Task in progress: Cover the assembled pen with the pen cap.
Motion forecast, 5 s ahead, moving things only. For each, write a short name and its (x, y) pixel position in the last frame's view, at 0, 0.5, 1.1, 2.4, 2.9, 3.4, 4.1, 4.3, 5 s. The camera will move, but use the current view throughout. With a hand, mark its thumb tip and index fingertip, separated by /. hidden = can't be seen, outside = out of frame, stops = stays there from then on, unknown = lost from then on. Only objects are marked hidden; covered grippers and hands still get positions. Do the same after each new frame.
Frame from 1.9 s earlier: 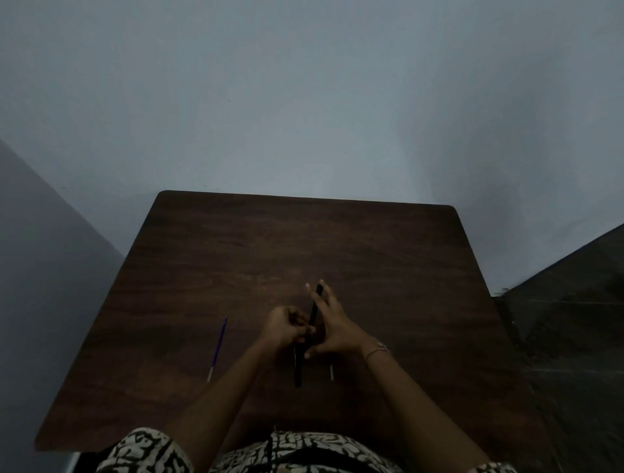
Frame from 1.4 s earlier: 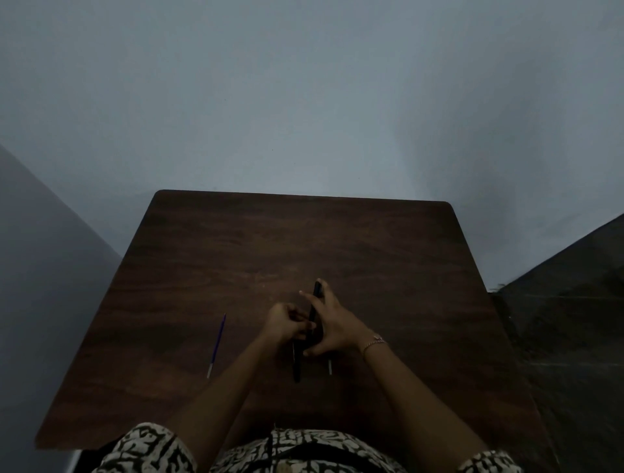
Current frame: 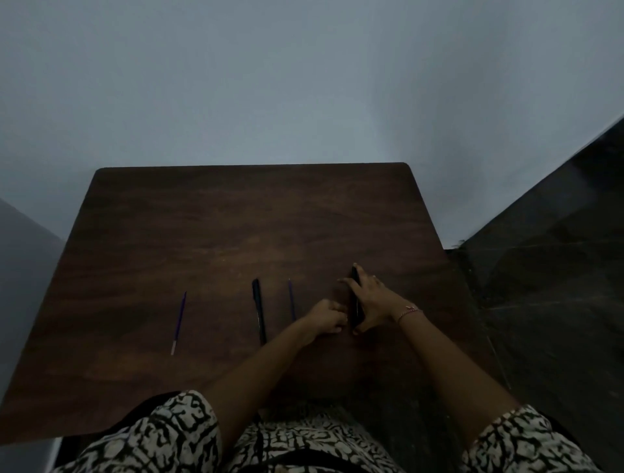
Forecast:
dark pen barrel: (260, 319) (260, 319) (260, 319) (251, 323) (248, 313) (260, 287) hidden hidden (260, 281)
dark pen cap: (256, 290) (256, 290) (256, 290) (254, 291) (256, 278) (269, 256) (257, 255) (257, 251) (244, 248)
left hand: (344, 321)/(348, 313) (353, 320)/(361, 315) (351, 315)/(356, 310) (262, 311)/(248, 307) (260, 298)/(247, 298) (249, 270)/(250, 274) (259, 259)/(271, 265) (258, 254)/(269, 260) (244, 249)/(247, 256)
right hand: (354, 332)/(340, 277) (359, 336)/(342, 276) (359, 336)/(339, 273) (262, 288)/(259, 278) (254, 282)/(258, 273) (265, 267)/(263, 272) (264, 264)/(257, 267) (264, 260)/(257, 259) (259, 279)/(250, 269)

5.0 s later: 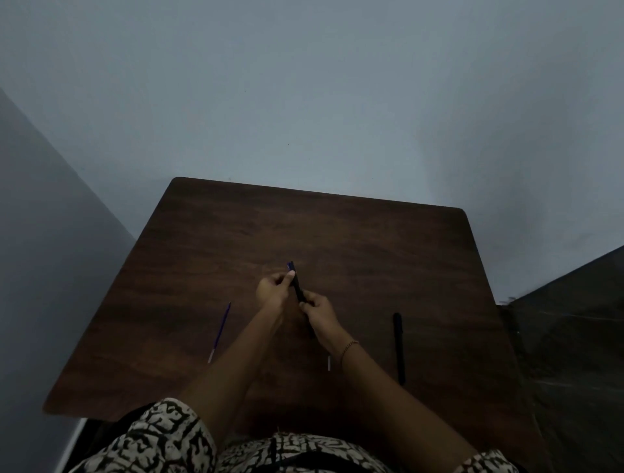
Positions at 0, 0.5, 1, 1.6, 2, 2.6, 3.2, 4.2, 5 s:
dark pen cap: (293, 271) (280, 281) (281, 304) (284, 311) stops
left hand: (291, 272)/(291, 278) (280, 278)/(274, 286) (284, 305)/(267, 306) (299, 284)/(308, 281) (303, 287)/(304, 283) (300, 287)/(307, 280) (300, 291)/(308, 284) (301, 275)/(292, 276) (302, 276)/(290, 277)
right hand: (301, 304)/(293, 292) (303, 317)/(307, 300) (307, 307)/(312, 294) (302, 309)/(303, 299) (306, 310)/(308, 302) (300, 313)/(303, 303) (299, 313)/(304, 304) (292, 314)/(297, 303) (293, 310)/(298, 299)

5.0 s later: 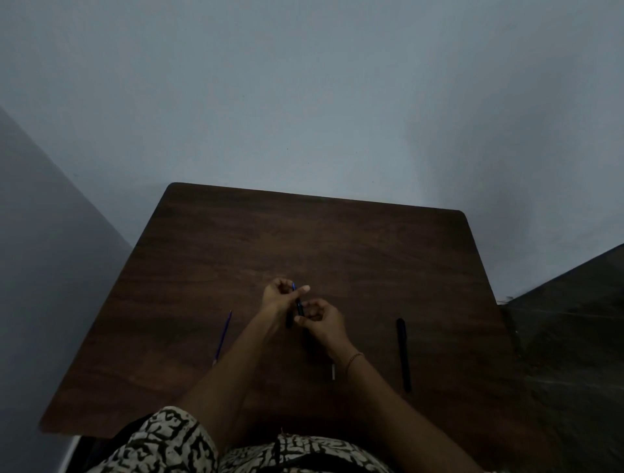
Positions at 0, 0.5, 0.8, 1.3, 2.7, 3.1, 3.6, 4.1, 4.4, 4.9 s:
dark pen barrel: (301, 317) (308, 318) (307, 318) (308, 326) (311, 324) (302, 325) (292, 331) (274, 340) (278, 350) (283, 347)
blue pen tip section: (295, 294) (305, 293) (298, 293) (285, 283) hidden (273, 325) stops
blue ink cartridge: hidden hidden hidden (300, 307) (313, 294) (302, 295) (287, 299) (257, 308) (229, 325) (213, 348)
left hand: (306, 285)/(294, 286) (305, 298)/(305, 288) (308, 293)/(299, 294) (295, 281)/(284, 287) (278, 321)/(253, 306) (290, 288)/(284, 289) (288, 302)/(285, 304) (255, 296)/(255, 296) (233, 302)/(229, 307) (222, 326)/(212, 324)
right hand: (296, 319)/(302, 308) (300, 319)/(306, 308) (300, 322)/(306, 311) (303, 331)/(305, 318) (304, 319)/(315, 302) (294, 321)/(308, 304) (283, 328)/(296, 310) (270, 350)/(278, 335) (270, 357)/(279, 341) (276, 350)/(285, 337)

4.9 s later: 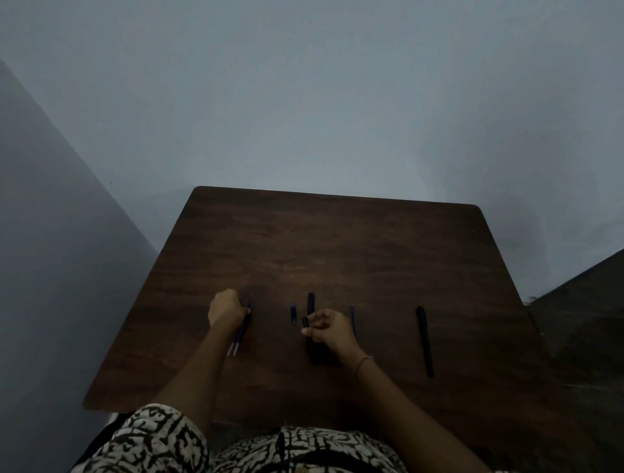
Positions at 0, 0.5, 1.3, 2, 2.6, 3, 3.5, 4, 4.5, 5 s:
dark pen barrel: (307, 330) (313, 328) (323, 319) (318, 322) (313, 322) (311, 319) (303, 307) (278, 302) (274, 307) (287, 309)
blue pen tip section: (293, 314) (293, 314) (293, 314) (293, 314) (293, 314) (293, 314) (293, 314) (293, 314) (303, 298) (313, 280)
blue ink cartridge: (353, 322) (353, 322) (353, 322) (352, 331) (337, 276) (326, 282) (308, 279) (273, 275) (266, 281) (282, 286)
left hand: (248, 311)/(238, 310) (252, 313)/(238, 313) (320, 325)/(319, 318) (316, 330)/(311, 320) (311, 329)/(310, 318) (309, 325)/(307, 314) (302, 316)/(296, 308) (280, 310)/(271, 305) (275, 316)/(267, 309) (288, 319)/(282, 311)
right hand: (300, 332)/(308, 320) (307, 328)/(314, 318) (321, 312)/(327, 302) (349, 321)/(360, 321) (347, 272)/(347, 275) (330, 282)/(331, 285) (312, 273)/(308, 274) (301, 298)/(298, 293) (287, 320)/(292, 312) (310, 287)/(318, 272)

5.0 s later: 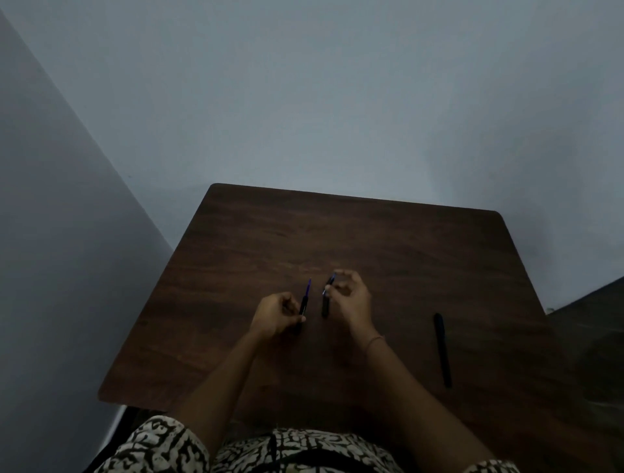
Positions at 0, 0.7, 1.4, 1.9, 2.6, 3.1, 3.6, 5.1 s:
dark pen barrel: (302, 311) (316, 313) (320, 313) (322, 316) (331, 310) (336, 307) (340, 302) (345, 311)
blue pen tip section: (330, 283) (340, 271) (342, 272) (342, 279) (342, 283) (348, 283) (350, 273) (350, 281)
blue ink cartridge: (308, 288) (329, 289) (333, 290) (335, 294) hidden hidden hidden hidden
left hand: (303, 321)/(298, 312) (314, 322)/(312, 313) (317, 325)/(316, 315) (320, 327)/(319, 318) (330, 318)/(331, 308) (333, 316)/(334, 311) (338, 309)/(335, 302) (346, 316)/(343, 306)
right hand: (327, 289)/(335, 274) (334, 277)/(344, 262) (338, 280)/(345, 266) (339, 284)/(345, 271) (334, 285)/(340, 286) (340, 283)/(344, 287) (342, 269)/(340, 264) (345, 277)/(345, 277)

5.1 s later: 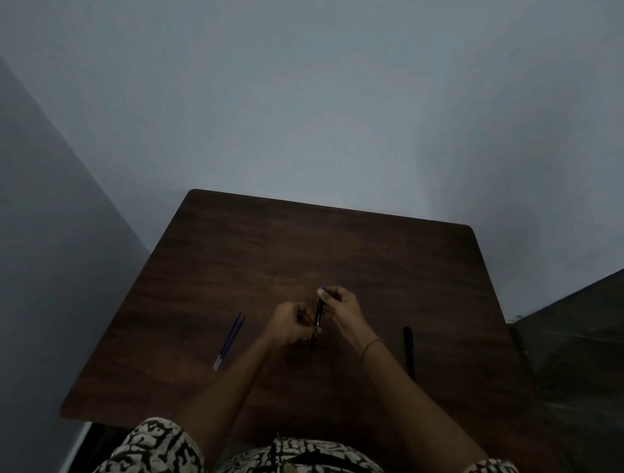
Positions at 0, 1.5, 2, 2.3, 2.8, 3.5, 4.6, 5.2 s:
dark pen barrel: (316, 326) (307, 329) (304, 338) (298, 345) (296, 350) (294, 354) (288, 351) (314, 348)
dark pen cap: (300, 315) (300, 315) (300, 315) (300, 315) (300, 315) hidden (309, 308) (331, 301)
blue pen tip section: (322, 295) (313, 299) (309, 308) (304, 316) (303, 318) (298, 319) (292, 320) (323, 315)
left hand: (316, 331)/(314, 321) (306, 337)/(301, 327) (300, 347)/(297, 337) (296, 355)/(292, 344) (295, 362)/(293, 350) (292, 360)/(291, 348) (287, 361)/(283, 351) (312, 359)/(309, 347)
right hand: (317, 292)/(317, 291) (311, 297)/(309, 293) (301, 305)/(300, 305) (302, 314)/(298, 312) (301, 321)/(297, 314) (293, 323)/(296, 313) (307, 316)/(308, 301) (327, 302)/(335, 294)

